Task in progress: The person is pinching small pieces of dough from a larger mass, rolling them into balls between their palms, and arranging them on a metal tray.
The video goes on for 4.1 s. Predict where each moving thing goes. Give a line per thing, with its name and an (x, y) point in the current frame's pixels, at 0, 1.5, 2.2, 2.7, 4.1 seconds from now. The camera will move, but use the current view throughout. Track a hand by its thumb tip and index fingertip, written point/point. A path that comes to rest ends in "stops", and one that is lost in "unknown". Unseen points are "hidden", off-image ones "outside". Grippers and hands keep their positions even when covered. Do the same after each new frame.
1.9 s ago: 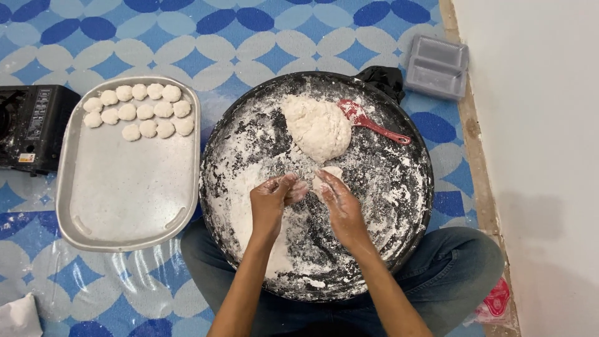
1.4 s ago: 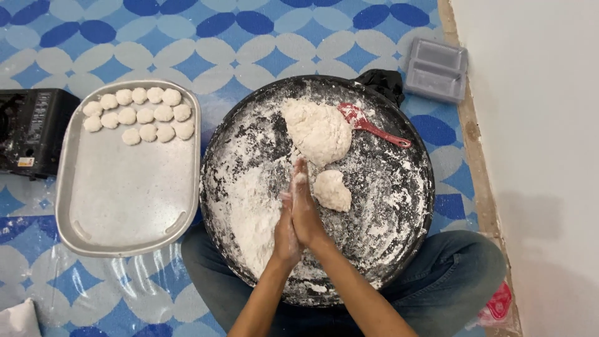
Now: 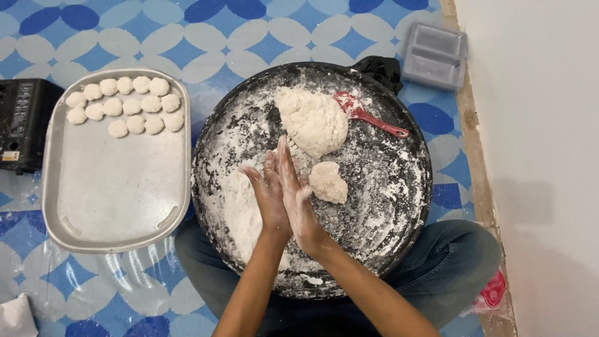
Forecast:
fist-sized dough lump: (328, 183) (328, 183) (328, 183) (325, 188) (322, 194)
left hand: (237, 177)/(266, 160) (230, 175)/(262, 159) (281, 188)/(270, 176) (289, 195)/(275, 175) (306, 226)/(302, 160)
right hand: (313, 185)/(286, 140) (275, 229)/(270, 187) (285, 240)/(277, 215) (331, 197)/(330, 165) (318, 211)/(315, 173)

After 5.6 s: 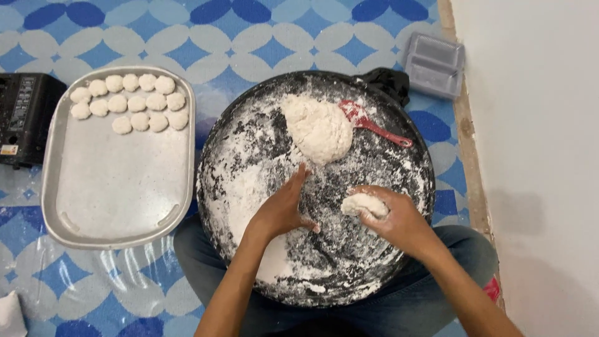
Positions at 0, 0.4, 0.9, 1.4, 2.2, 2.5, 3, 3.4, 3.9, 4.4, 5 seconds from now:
fist-sized dough lump: (363, 205) (332, 195) (334, 194) (333, 204) (337, 197) (335, 198) (338, 197) (346, 193) (342, 191) (347, 195) (349, 190)
left hand: (313, 228)/(302, 164) (317, 226)/(302, 163) (322, 210)/(322, 169) (332, 216)/(330, 181) (333, 212)/(326, 178) (334, 214)/(334, 190) (348, 208)/(338, 174) (336, 202)/(331, 187) (341, 203)/(337, 180) (341, 207)/(343, 181) (344, 203)/(331, 168)
right hand: (360, 216)/(352, 190) (349, 202)/(338, 167) (349, 192)/(341, 170) (344, 192)/(347, 173) (340, 212)/(345, 176) (361, 212)/(358, 175) (346, 194)/(348, 187) (362, 185)/(367, 177) (355, 211)/(360, 166) (348, 200)/(351, 186) (364, 183)/(370, 171)

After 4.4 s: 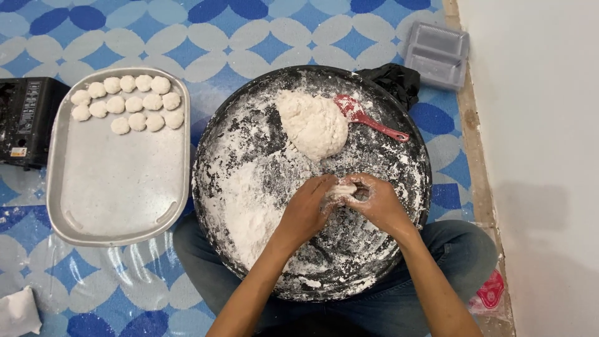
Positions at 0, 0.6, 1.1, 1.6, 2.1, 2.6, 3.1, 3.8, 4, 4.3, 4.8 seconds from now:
fist-sized dough lump: (341, 192) (342, 187) (336, 180) (338, 186) (338, 186) (335, 189) (332, 183) (325, 173) stops
small dough piece: hidden hidden hidden hidden hidden (378, 170) (378, 181) (315, 194) (298, 197) (289, 196) (276, 193)
left hand: (335, 204)/(336, 177) (335, 200)/(323, 165) (340, 203)/(332, 173) (337, 203)/(330, 172) (342, 205)/(338, 162) (331, 187)/(332, 173) (354, 182)/(358, 150) (325, 234)/(307, 177) (306, 222)/(285, 167) (302, 217)/(283, 162) (293, 212)/(274, 163)
right hand: (341, 197)/(345, 183) (357, 179)/(364, 167) (339, 217)/(353, 159) (365, 192)/(364, 161) (348, 187)/(354, 175) (385, 172)/(395, 159) (374, 211)/(396, 142) (326, 194)/(330, 139) (322, 186)/(326, 135) (310, 189)/(310, 135) (311, 181)/(318, 130)

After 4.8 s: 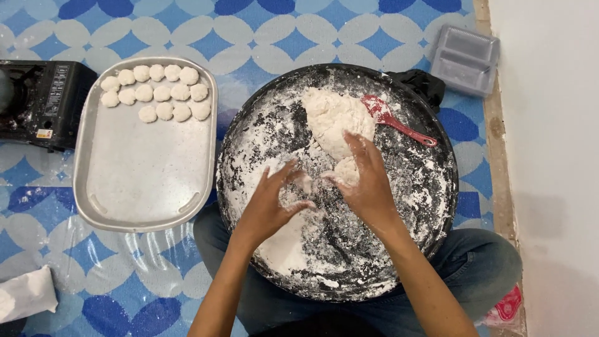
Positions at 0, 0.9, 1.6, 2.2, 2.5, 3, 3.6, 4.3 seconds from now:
small dough piece: (298, 190) hidden (271, 175) (271, 171) (283, 155) (259, 185) (262, 181) (266, 173)
left hand: (313, 209)/(296, 160) (323, 197)/(302, 146) (269, 190)/(258, 153) (254, 170)/(245, 146) (284, 171)/(275, 140) (270, 185)/(255, 155) (259, 182)/(254, 160) (273, 182)/(261, 149)
right hand: (332, 179)/(343, 129) (357, 212)/(353, 194) (360, 213)/(354, 195) (364, 213)/(357, 194) (363, 214)/(357, 194) (367, 215)/(359, 196) stops

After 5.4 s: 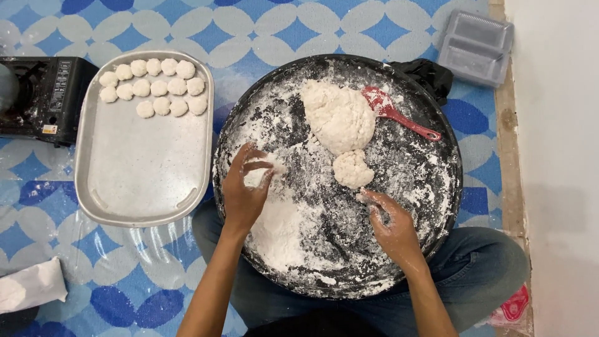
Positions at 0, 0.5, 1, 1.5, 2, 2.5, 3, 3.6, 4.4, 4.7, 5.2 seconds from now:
small dough piece: (259, 176) (263, 177) (274, 178) (284, 179) (294, 180) hidden hidden hidden (281, 169) (272, 168) (306, 172)
left hand: (273, 169)/(252, 140) (262, 176)/(262, 155) (297, 207)/(284, 164) (318, 218)/(315, 185) (311, 191)/(297, 166) (289, 199)/(284, 162) (315, 190)/(284, 147) (320, 185)/(306, 142) (258, 153)/(257, 134) (249, 153)/(253, 136) (251, 154)/(260, 140)
right hand: (375, 212)/(365, 191) (375, 213)/(366, 193) (375, 215)/(366, 193) (377, 213)/(369, 193) (378, 214)/(370, 192) (379, 214)/(372, 194) (377, 215)/(369, 193) (375, 215)/(365, 191) (279, 193)/(288, 156) (277, 194)/(281, 160) (298, 206)/(313, 169)

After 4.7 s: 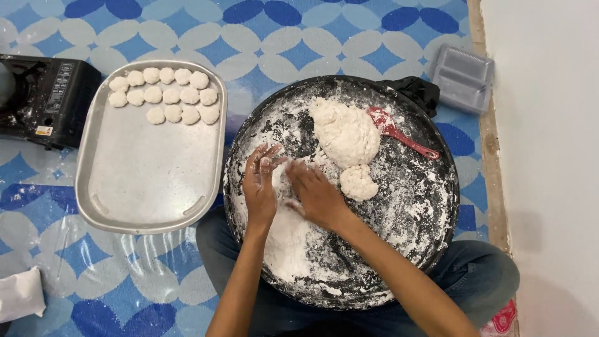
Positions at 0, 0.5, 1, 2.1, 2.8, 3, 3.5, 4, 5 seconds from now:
small dough piece: (283, 176) (315, 181) hidden (321, 195) (330, 197) (330, 197) (328, 186) (335, 198) (317, 192)
left hand: (268, 160)/(267, 144) (268, 162)/(274, 149) (315, 191)/(306, 156) (260, 170)/(273, 151) (321, 191)/(317, 180) (320, 185)/(323, 178) (326, 187)/(330, 180) (332, 203)/(335, 190) (303, 172)/(316, 166)
right hand: (286, 202)/(290, 169) (306, 214)/(320, 178) (319, 216)/(325, 180) (312, 237)/(317, 200) (356, 216)/(349, 199) (357, 212)/(352, 200) (354, 210)/(355, 192) (342, 203)/(354, 171) (354, 201)/(345, 191)

